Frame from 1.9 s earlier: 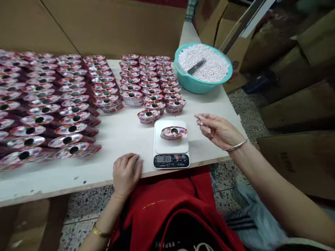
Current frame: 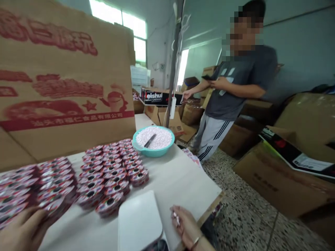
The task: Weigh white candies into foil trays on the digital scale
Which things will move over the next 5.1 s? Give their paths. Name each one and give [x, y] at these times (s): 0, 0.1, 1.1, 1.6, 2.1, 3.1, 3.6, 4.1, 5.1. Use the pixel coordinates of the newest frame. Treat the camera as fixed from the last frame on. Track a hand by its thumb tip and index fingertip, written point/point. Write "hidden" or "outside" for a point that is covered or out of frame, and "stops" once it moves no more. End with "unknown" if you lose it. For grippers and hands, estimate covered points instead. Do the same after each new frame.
red oval foil tray: hidden [84, 205] [143, 211] stops
right hand: [172, 201]/[172, 206] [172, 206]/[173, 206] [157, 211]/[158, 209] [146, 210]/[142, 211] [146, 198]/[144, 204] [162, 151]/[162, 149] [151, 142]/[153, 141] [150, 140]/[151, 142] [146, 205]/[142, 208]

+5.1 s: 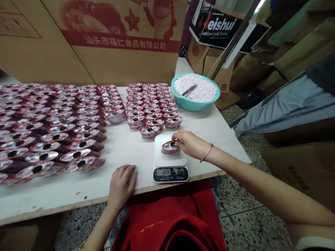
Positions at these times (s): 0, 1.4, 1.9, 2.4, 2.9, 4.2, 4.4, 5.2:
red oval foil tray: [171, 147] [171, 147] [171, 147] [171, 147] [174, 145] [138, 128] stops
red oval foil tray: [115, 116] [115, 116] [115, 116] [115, 116] [115, 116] [129, 121] [171, 143] [170, 146]
left hand: [136, 173]/[135, 167] [136, 173]/[135, 166] [136, 173]/[136, 167] [136, 173]/[135, 167] [179, 149]/[178, 142] [132, 124]/[129, 124] [171, 144]/[172, 141] [143, 171]/[144, 162]
right hand: [176, 143]/[173, 144] [176, 139]/[171, 138] [185, 129]/[182, 127] [194, 142]/[194, 139] [197, 147]/[194, 148] [195, 146]/[192, 148] [196, 146]/[196, 149] [174, 142]/[176, 147]

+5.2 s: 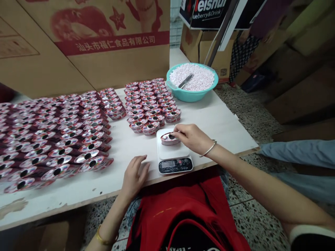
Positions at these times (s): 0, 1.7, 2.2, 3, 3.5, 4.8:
right hand: [172, 133]/[175, 138] [190, 78]/[191, 80] [173, 131]/[172, 132] [173, 130]/[172, 132] [172, 132]/[172, 134] [191, 83]/[195, 88]

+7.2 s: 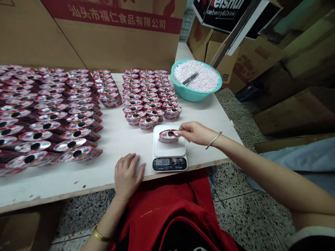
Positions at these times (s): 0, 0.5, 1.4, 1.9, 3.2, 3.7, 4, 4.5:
red oval foil tray: [110, 100] [110, 100] [110, 100] [110, 100] [108, 101] [122, 100] [169, 133] [167, 136]
left hand: [142, 164]/[140, 155] [143, 164]/[139, 156] [143, 164]/[140, 156] [143, 165]/[139, 156] [118, 106]/[115, 100] [129, 104]/[123, 104] [176, 136]/[175, 128] [142, 153]/[141, 145]
right hand: [176, 132]/[181, 138] [166, 126]/[171, 132] [181, 132]/[184, 132] [184, 130]/[188, 132] [190, 132]/[190, 136] [192, 131]/[192, 135] [193, 131]/[193, 135] [195, 133]/[193, 135]

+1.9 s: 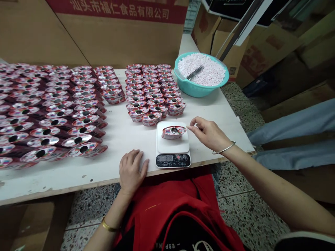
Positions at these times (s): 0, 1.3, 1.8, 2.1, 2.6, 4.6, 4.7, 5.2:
red oval foil tray: [114, 96] [111, 96] [125, 95] [174, 130] [172, 133] stops
left hand: [146, 161]/[143, 152] [121, 102]/[119, 97] [132, 100]/[126, 100] [180, 133]/[179, 124] [146, 150]/[144, 141] unknown
right hand: [188, 127]/[192, 129] [194, 129]/[194, 133] [196, 127]/[196, 131] [197, 127]/[197, 132] [199, 130]/[197, 132] [200, 66]/[199, 68] [192, 76]/[194, 76] [175, 129]/[172, 131]

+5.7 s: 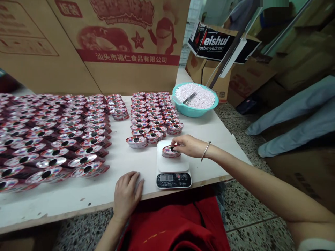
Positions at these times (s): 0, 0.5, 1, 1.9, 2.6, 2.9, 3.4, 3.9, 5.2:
red oval foil tray: [171, 151] [171, 151] [171, 151] [171, 151] [171, 151] [176, 146] [176, 133] stops
red oval foil tray: [120, 114] [120, 114] [120, 114] [120, 114] [120, 114] [120, 114] [120, 114] [119, 114] [155, 155]
left hand: [141, 181]/[140, 174] [169, 120]/[168, 119] [172, 122]/[170, 123] [146, 173]/[145, 167] [161, 169]/[158, 155] [179, 147]/[180, 140] [177, 132]/[178, 125] [121, 113]/[123, 112] [133, 158]/[131, 154]
right hand: [175, 148]/[172, 149] [195, 142]/[193, 141] [195, 146]/[193, 146] [179, 141]/[179, 143] [181, 134]/[182, 141] [201, 144]/[199, 148] [202, 154]/[200, 158] [196, 154]/[194, 157] [174, 161]/[169, 159]

